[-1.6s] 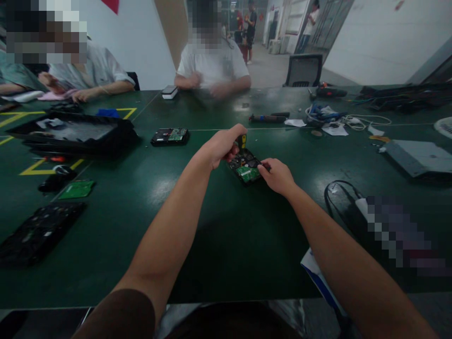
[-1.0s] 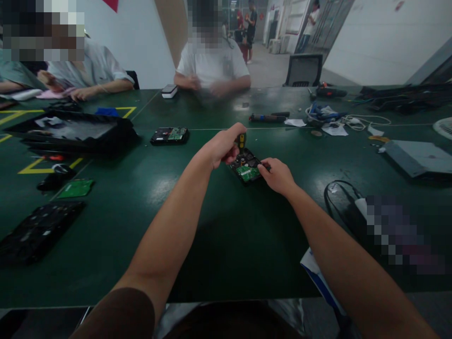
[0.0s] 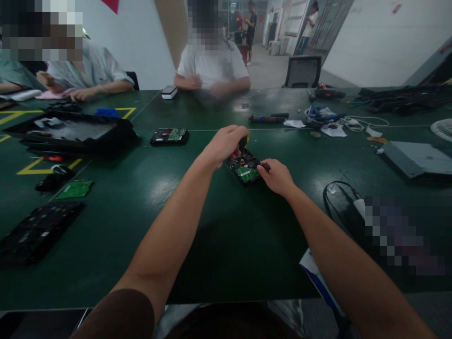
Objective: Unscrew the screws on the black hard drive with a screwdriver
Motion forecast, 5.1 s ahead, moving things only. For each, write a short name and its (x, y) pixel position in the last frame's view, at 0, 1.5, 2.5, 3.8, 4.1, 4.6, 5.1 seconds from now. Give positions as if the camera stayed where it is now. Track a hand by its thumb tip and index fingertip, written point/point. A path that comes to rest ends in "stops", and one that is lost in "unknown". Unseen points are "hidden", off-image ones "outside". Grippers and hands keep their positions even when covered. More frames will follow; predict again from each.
left hand: (248, 131)/(246, 138) (257, 131)/(252, 141) (255, 129)/(251, 140) (258, 132)/(252, 145) stops
right hand: (260, 165)/(259, 165) (277, 155)/(275, 155) (273, 166)/(271, 167) (249, 173)/(248, 174) (246, 176)/(246, 177) stops

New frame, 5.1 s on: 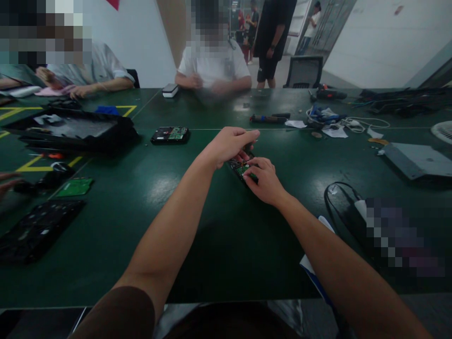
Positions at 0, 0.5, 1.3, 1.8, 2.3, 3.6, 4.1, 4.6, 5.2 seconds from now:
black and yellow screwdriver: (249, 148) (245, 143) (237, 147) (237, 146) (236, 147) (228, 140) (234, 140) (240, 144) (238, 145)
left hand: (260, 132)/(256, 145) (256, 127)/(252, 140) (242, 136)/(243, 144) (241, 134)/(243, 142) (242, 136)/(243, 144) (232, 125)/(234, 136) (240, 124)/(242, 138) (247, 129)/(247, 142) (245, 130)/(246, 142)
right hand: (247, 176)/(245, 177) (259, 166)/(256, 164) (260, 167)/(263, 162) (258, 168)/(263, 162) (254, 167)/(261, 156) (251, 170)/(258, 153) (246, 185)/(245, 168) stops

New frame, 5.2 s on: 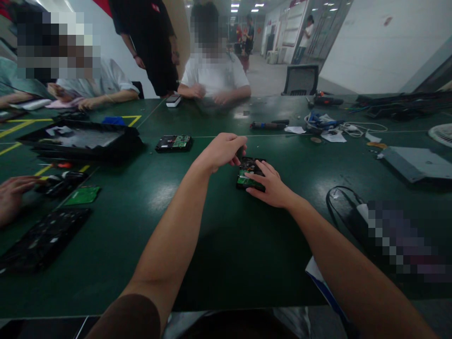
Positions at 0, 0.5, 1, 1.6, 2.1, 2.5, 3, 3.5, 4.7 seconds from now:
right hand: (249, 190)/(245, 175) (249, 191)/(246, 175) (249, 191)/(246, 174) (253, 180)/(247, 175) stops

